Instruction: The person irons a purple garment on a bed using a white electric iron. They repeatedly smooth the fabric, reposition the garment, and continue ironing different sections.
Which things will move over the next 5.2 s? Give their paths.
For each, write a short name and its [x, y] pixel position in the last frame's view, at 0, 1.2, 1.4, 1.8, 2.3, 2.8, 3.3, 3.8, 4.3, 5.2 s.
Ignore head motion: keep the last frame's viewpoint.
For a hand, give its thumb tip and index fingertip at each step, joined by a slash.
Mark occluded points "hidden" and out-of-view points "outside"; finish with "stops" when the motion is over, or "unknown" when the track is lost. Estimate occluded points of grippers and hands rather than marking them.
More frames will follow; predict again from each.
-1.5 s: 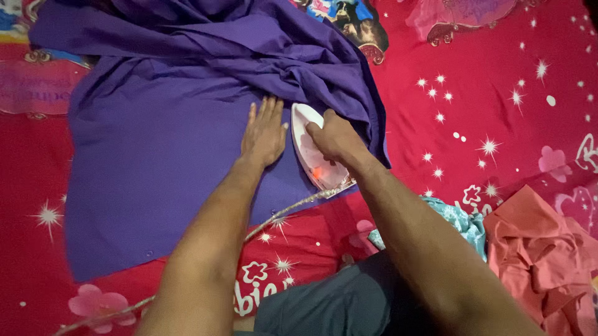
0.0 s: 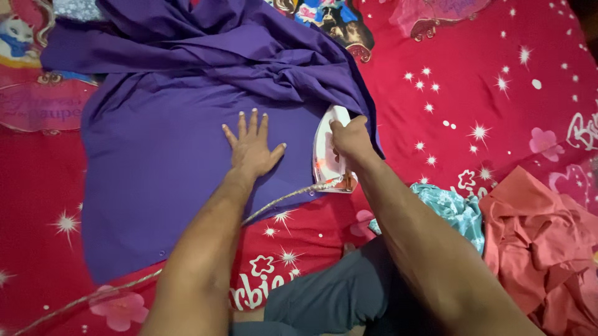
white electric iron: [332, 152] [329, 145] [328, 135] [333, 136] [323, 150] [330, 160] [315, 163] [324, 154] [306, 151] [302, 149]
purple garment: [210, 117] [210, 117] [210, 117] [217, 102] [221, 102] [221, 106] [221, 105] [222, 102] [226, 103] [221, 105]
left hand: [282, 148]/[262, 115] [335, 104]/[342, 102] [332, 93]/[326, 95] [349, 116]/[334, 97] [340, 133]/[328, 117] [353, 147]/[345, 131] [334, 157]/[332, 137] [346, 146]/[341, 130] [326, 136]/[313, 125] [322, 128]/[307, 121]
right hand: [331, 119]/[352, 125] [345, 112]/[352, 121] [344, 100]/[348, 110] [367, 112]/[375, 107] [388, 115]/[384, 115] [382, 121]/[378, 119] [380, 120]/[376, 117] [379, 117]/[376, 112] [375, 113]/[377, 108] [372, 111]/[369, 107]

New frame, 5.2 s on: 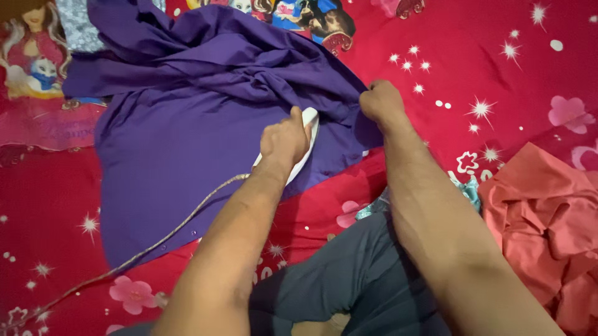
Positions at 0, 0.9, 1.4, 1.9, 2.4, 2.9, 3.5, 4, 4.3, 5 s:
white electric iron: [292, 149] [282, 149] [286, 149] [289, 149] [259, 154] [274, 156] [263, 142] [289, 136] [310, 139] [252, 136]
purple garment: [220, 114] [215, 112] [216, 113] [214, 114] stops
left hand: [309, 125]/[294, 120] [303, 130]/[290, 119] [310, 139]/[300, 126] [312, 152]/[310, 134] [295, 164]/[283, 160] [312, 164]/[295, 163] [298, 140]/[281, 140] [327, 135]/[307, 133] [354, 144]/[334, 139] [288, 141]/[268, 138]

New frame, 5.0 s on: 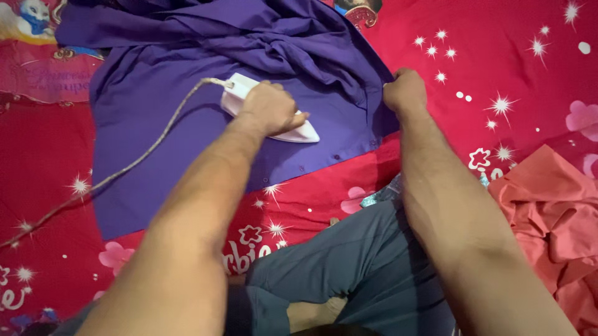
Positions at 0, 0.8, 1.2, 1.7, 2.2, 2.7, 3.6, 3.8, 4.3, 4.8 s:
white electric iron: [269, 111] [251, 121] [262, 137] [265, 139] [254, 140] [232, 123] [280, 101] [280, 113] [205, 141] [140, 177]
purple garment: [222, 82] [226, 81] [231, 83] [230, 84] [209, 89] stops
left hand: [306, 119]/[284, 115] [282, 143]/[265, 135] [293, 158]/[275, 149] [293, 159]/[273, 148] [228, 146]/[222, 142] [221, 159]/[191, 137] [223, 159]/[191, 138] [225, 159]/[192, 138] [155, 178]/[148, 166] [0, 158]/[10, 152]
right hand: [388, 87]/[393, 82] [389, 84]/[394, 81] [394, 87]/[396, 81] [396, 81]/[401, 74] [250, 118]/[271, 117] [211, 104]/[238, 103] [264, 76]/[291, 76] [263, 92]/[290, 93] [180, 126]/[209, 129] [105, 177]/[133, 166]

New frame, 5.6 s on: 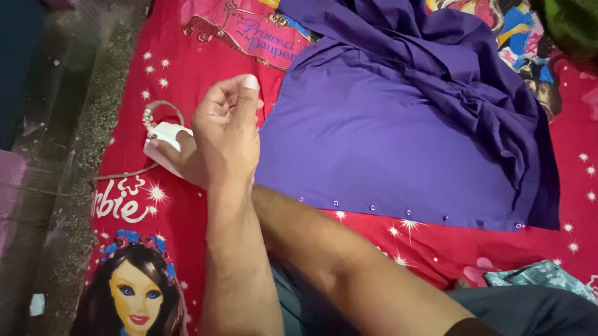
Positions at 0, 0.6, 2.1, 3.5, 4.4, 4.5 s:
white electric iron: [176, 151] [184, 160] stops
purple garment: [406, 121] [406, 121] [479, 145] [402, 122] [364, 5] [386, 19]
left hand: [250, 79]/[252, 79] [287, 89]/[285, 91] [391, 126]/[398, 118] [308, 78]/[311, 95] [277, 55]/[274, 50] [284, 87]/[282, 71]
right hand: [205, 153]/[214, 140] [257, 179]/[269, 155] outside/[572, 269] [471, 173]/[466, 161] outside outside

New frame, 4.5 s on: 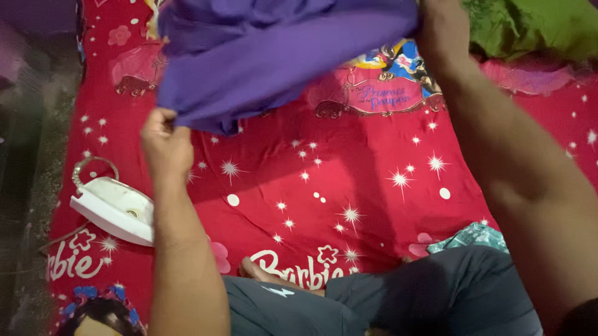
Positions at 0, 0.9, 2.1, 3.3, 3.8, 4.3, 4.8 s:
purple garment: [266, 54] [301, 111] [309, 123] [307, 124] [306, 118] [291, 113] [291, 113]
left hand: [185, 125]/[180, 112] [227, 182]/[213, 181] [277, 199]/[278, 196] [300, 205]/[301, 201] [307, 217]/[300, 211] [281, 157]/[272, 161] [235, 137]/[230, 144]
right hand: [429, 17]/[429, 8] [443, 154]/[432, 160] [440, 203]/[436, 198] [361, 214]/[354, 199] [354, 209]/[354, 202] [193, 214]/[194, 205] [148, 226]/[139, 210]

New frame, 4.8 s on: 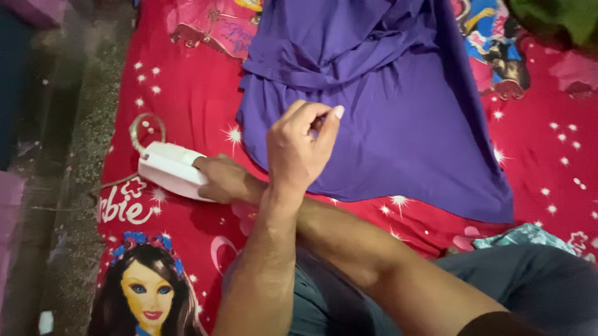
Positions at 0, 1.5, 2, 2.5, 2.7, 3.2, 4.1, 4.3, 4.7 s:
white electric iron: [179, 172] [415, 158] [410, 121] [409, 92] [408, 91] [404, 136] [415, 102] [417, 92] [408, 115]
left hand: [339, 110]/[330, 117] [377, 152]/[370, 146] [369, 150]/[365, 140] [364, 135]/[363, 131] [365, 134]/[363, 131] [369, 141]/[368, 136] stops
right hand: [205, 191]/[197, 174] [422, 146]/[424, 144] [413, 102]/[431, 99] [411, 72]/[427, 71] [408, 69]/[425, 69] [407, 115]/[424, 115] [419, 76]/[438, 81] [419, 69]/[439, 69] [406, 94]/[426, 91]

